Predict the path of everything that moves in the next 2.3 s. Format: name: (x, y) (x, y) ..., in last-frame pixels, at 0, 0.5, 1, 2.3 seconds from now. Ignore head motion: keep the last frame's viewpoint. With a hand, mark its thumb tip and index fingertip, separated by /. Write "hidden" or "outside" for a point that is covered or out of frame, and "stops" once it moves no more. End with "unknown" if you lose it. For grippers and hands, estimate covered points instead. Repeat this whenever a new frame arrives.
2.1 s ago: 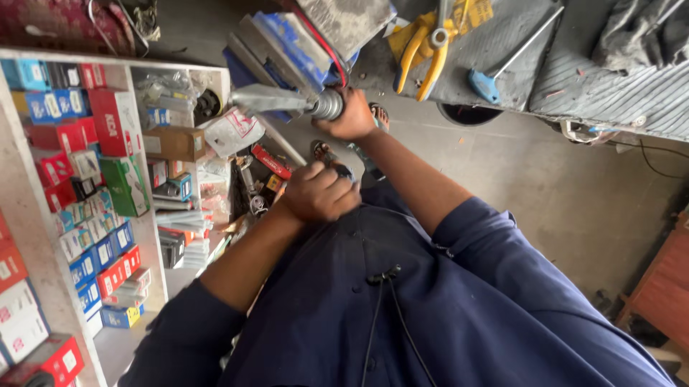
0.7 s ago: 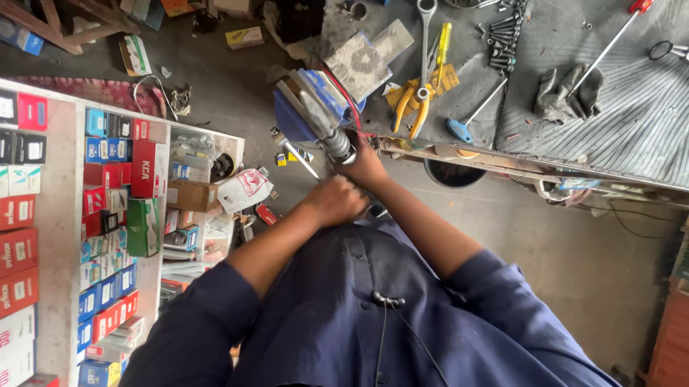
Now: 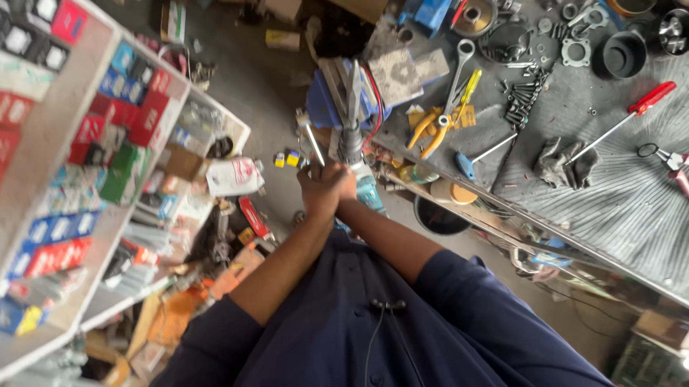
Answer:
teal rotary hammer drill with chisel: (352, 154) (351, 152) (348, 156) (318, 147)
left hand: (346, 166)/(308, 160) (346, 164)/(316, 158) (332, 154)/(314, 146) (307, 180)/(305, 168)
right hand: (306, 165)/(314, 167) (312, 156)/(314, 157) (305, 159)/(307, 151) (438, 372)/(434, 370)

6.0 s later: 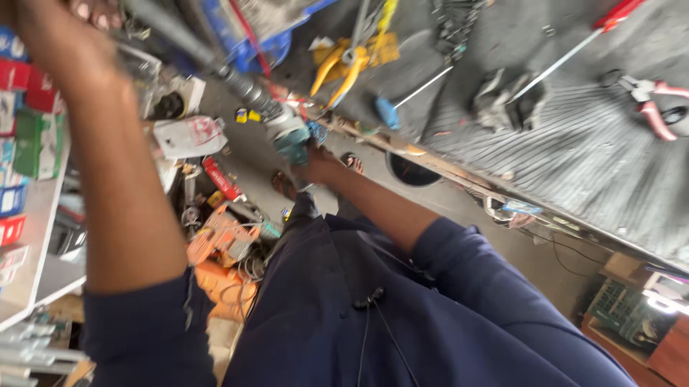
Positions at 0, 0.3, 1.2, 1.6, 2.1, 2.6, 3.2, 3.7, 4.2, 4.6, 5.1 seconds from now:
teal rotary hammer drill with chisel: (256, 97) (322, 147) stops
steel vise handle: (135, 54) (167, 79) (248, 141) stops
short steel pin: hidden hidden hidden hidden hidden hidden hidden hidden hidden outside (231, 132)
left hand: outside (193, 114)/(157, 106) (468, 144)/(508, 150) (592, 138)/(602, 93) outside outside outside unknown
right hand: (282, 170)/(308, 134) (374, 200)/(374, 183) (494, 250)/(514, 200) (597, 162)/(645, 131) (596, 232)/(628, 223) (569, 260)/(595, 256) (559, 260)/(577, 254) (557, 248)/(573, 240) (549, 259)/(565, 252) (570, 217)/(591, 206) (547, 167)/(562, 148)

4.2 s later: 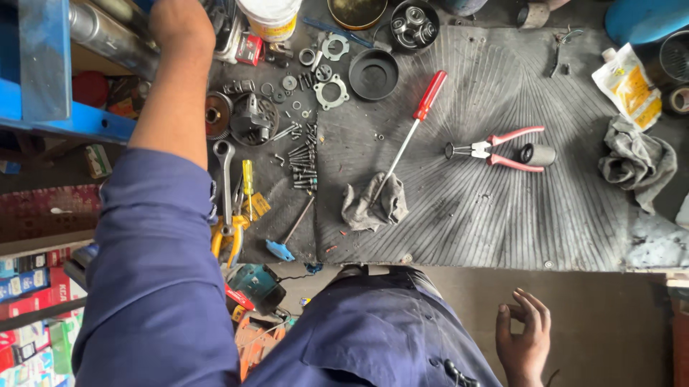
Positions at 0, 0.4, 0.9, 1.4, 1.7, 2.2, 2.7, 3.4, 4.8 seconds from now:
short steel pin: hidden (233, 133) (163, 318) (113, 305) (112, 300) (118, 293) (110, 296) hidden (562, 220)
right hand: (503, 307)/(513, 296) (491, 267)/(499, 255) (438, 237)/(436, 222) (439, 226)/(438, 214) (441, 224)/(441, 213) (440, 225)/(441, 214) (443, 225)/(444, 214) (433, 245)/(445, 226) outside

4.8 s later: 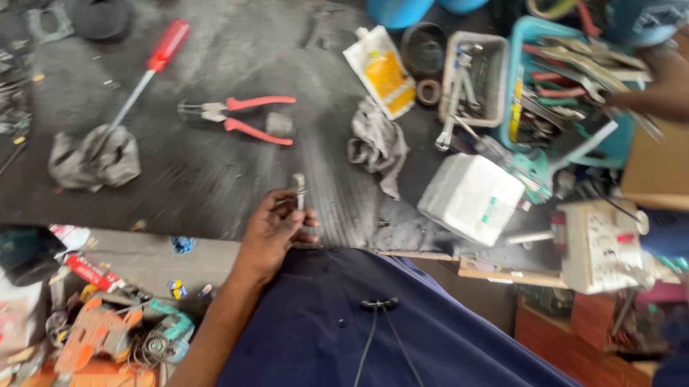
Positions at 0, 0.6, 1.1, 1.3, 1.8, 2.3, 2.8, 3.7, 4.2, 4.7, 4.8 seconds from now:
short steel pin: (299, 193) (245, 196) (181, 214) (172, 217) (197, 188) (197, 160) (195, 169) (209, 166) (200, 165) (210, 168) (221, 168)
silver locking pliers: (603, 77) (298, 240) (222, 247) (216, 250) (238, 224) (254, 210) (265, 214) (266, 215) (254, 219) (250, 222) (250, 227)
left hand: (300, 216)/(298, 197) (238, 216)/(241, 196) (168, 230)/(170, 206) (160, 231)/(158, 207) (194, 206)/(214, 186) (199, 168)/(217, 171) (198, 178)/(219, 175) (210, 173)/(225, 180) (201, 174)/(222, 179) (206, 178)/(229, 178) (211, 177)/(239, 178)
right hand: (596, 114)/(613, 78) (318, 294)/(327, 223) (229, 300)/(253, 247) (225, 290)/(242, 252) (260, 260)/(270, 230) (310, 252)/(312, 234) (321, 239)/(324, 247) (304, 257)/(323, 248) (315, 256)/(328, 251) (265, 285)/(300, 215) (242, 292)/(286, 222)

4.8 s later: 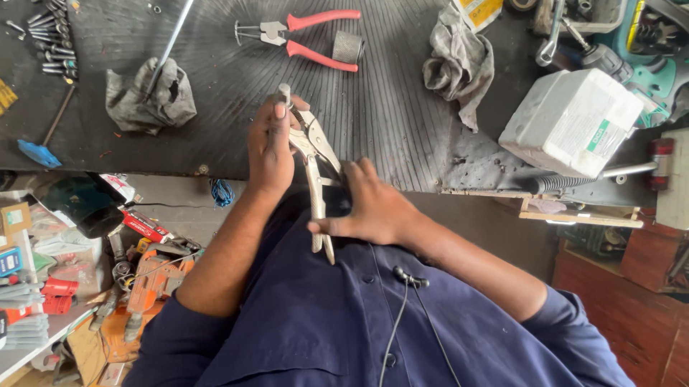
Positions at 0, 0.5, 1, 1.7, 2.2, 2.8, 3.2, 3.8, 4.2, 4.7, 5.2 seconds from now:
short steel pin: (285, 97) (290, 100) (299, 101) (308, 111) (290, 26) (260, 36) (156, 62) (260, 90) (282, 110) (237, 88) (323, 101)
silver locking pliers: (319, 164) (320, 160) (325, 160) (330, 164) (323, 89) (284, 78) (211, 100) (285, 141) (298, 163) (262, 144) (313, 140)
left hand: (278, 107)/(304, 109) (260, 104)/(297, 85) (275, 107)/(300, 92) (317, 134)/(307, 105) (313, 62)/(265, 39) (262, 100)/outside (214, 97)/(238, 78) (226, 110)/(210, 81) (243, 125)/(237, 120) (302, 168)/(312, 167) (329, 164)/(316, 155)
right hand: (316, 233)/(351, 160) (324, 209)/(338, 165) (335, 204)/(345, 160) (335, 202)/(346, 169) (320, 98)/(331, 76) (303, 86)/(321, 86) (248, 161)/(258, 110) (269, 178)/(277, 176) (285, 193)/(294, 189) (283, 227)/(294, 181) (620, 173)/(635, 168)

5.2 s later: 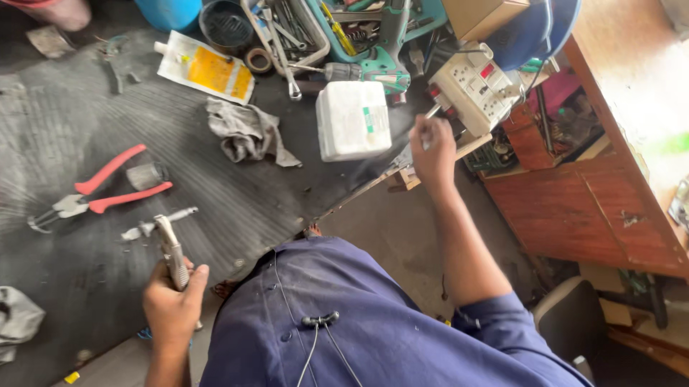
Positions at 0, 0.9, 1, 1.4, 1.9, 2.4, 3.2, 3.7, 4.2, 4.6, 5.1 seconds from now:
short steel pin: (159, 224) (167, 268) (161, 283) (146, 323) outside outside outside outside outside outside outside
silver locking pliers: (173, 258) (197, 293) (192, 305) (177, 342) outside outside outside outside outside outside outside
left hand: (201, 266)/(186, 267) (226, 298)/(199, 296) (224, 311)/(198, 309) (209, 350)/(191, 345) outside outside outside outside outside outside outside
right hand: (414, 128)/(419, 118) (413, 67)/(415, 48) (415, 64)/(417, 46) (415, 78)/(419, 63) outside outside outside outside outside outside outside

